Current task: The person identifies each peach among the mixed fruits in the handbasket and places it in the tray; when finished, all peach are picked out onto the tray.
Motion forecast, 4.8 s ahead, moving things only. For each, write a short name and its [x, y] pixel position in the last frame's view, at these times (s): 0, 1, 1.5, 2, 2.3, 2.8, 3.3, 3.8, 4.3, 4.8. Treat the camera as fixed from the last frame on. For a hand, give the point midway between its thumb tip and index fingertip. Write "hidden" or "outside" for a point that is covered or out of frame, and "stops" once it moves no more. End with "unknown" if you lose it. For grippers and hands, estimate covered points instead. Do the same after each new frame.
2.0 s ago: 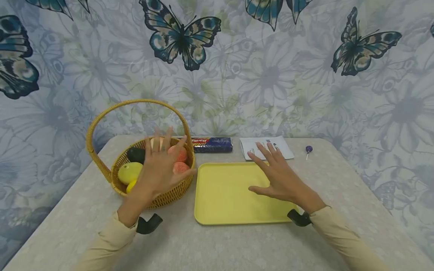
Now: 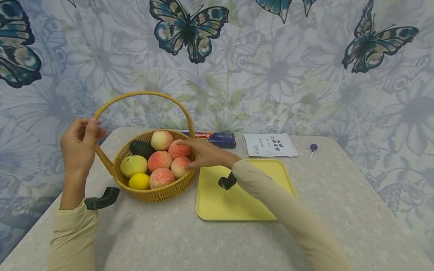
pink and cream peach: [181, 167] [181, 167] [180, 167] [182, 169] [181, 168] [180, 164] [179, 158] [182, 156] [187, 153] [192, 154]
right hand: [175, 156] [173, 163] [173, 165] [173, 166] [173, 166] [174, 161] [171, 155] [174, 152] [180, 147] [186, 150]

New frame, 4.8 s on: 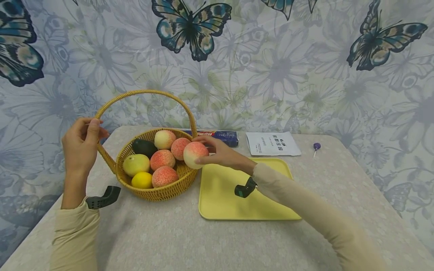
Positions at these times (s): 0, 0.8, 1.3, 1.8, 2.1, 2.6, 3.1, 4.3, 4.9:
pink and cream peach: [196, 155] [210, 157] [220, 157] [224, 160] [224, 163] [222, 164] [222, 166] [224, 169] [224, 169]
right hand: [189, 150] [204, 153] [214, 155] [217, 158] [217, 160] [216, 161] [215, 161] [206, 147] [182, 152]

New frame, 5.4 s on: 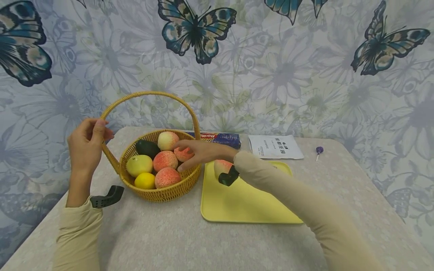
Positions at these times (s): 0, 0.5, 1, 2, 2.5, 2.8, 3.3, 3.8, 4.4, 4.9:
pink speckled peach: [167, 178] [167, 178] [167, 181] [167, 181] [168, 180] [168, 180] [169, 177] [172, 167] [173, 165] [177, 160]
right hand: [170, 158] [165, 172] [162, 177] [160, 178] [160, 178] [161, 178] [161, 175] [161, 164] [163, 163] [167, 153]

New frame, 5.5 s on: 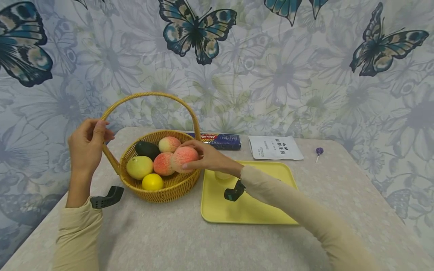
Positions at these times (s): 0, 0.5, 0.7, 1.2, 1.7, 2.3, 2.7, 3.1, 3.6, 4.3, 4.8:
pink speckled peach: [185, 160] [193, 155] [199, 155] [209, 151] [217, 154] [227, 152] [234, 152] [240, 153] [246, 158] [246, 165] [248, 166]
right hand: [176, 157] [187, 150] [192, 149] [202, 150] [211, 151] [221, 150] [228, 150] [234, 151] [240, 155] [242, 162] [242, 163]

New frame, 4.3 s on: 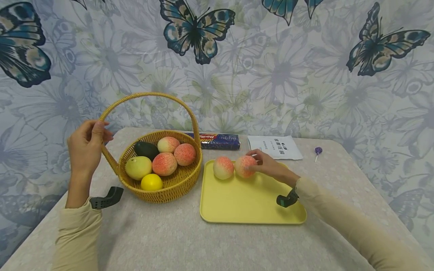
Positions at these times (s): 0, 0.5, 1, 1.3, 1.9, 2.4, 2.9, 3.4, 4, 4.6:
right hand: [241, 162] [241, 163] [241, 163] [243, 164] [243, 164] [242, 160] [230, 150] [201, 148] [177, 155] [169, 148]

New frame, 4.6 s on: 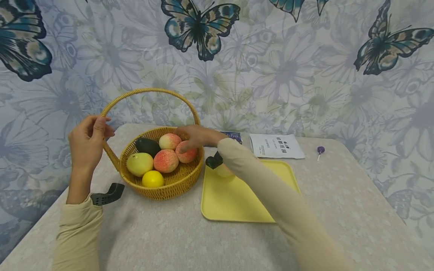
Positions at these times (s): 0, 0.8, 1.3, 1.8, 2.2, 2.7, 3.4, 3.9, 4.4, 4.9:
right hand: [170, 142] [169, 142] [175, 148] [176, 149] [176, 151] [176, 153] [175, 150] [176, 147] [178, 150] [186, 147]

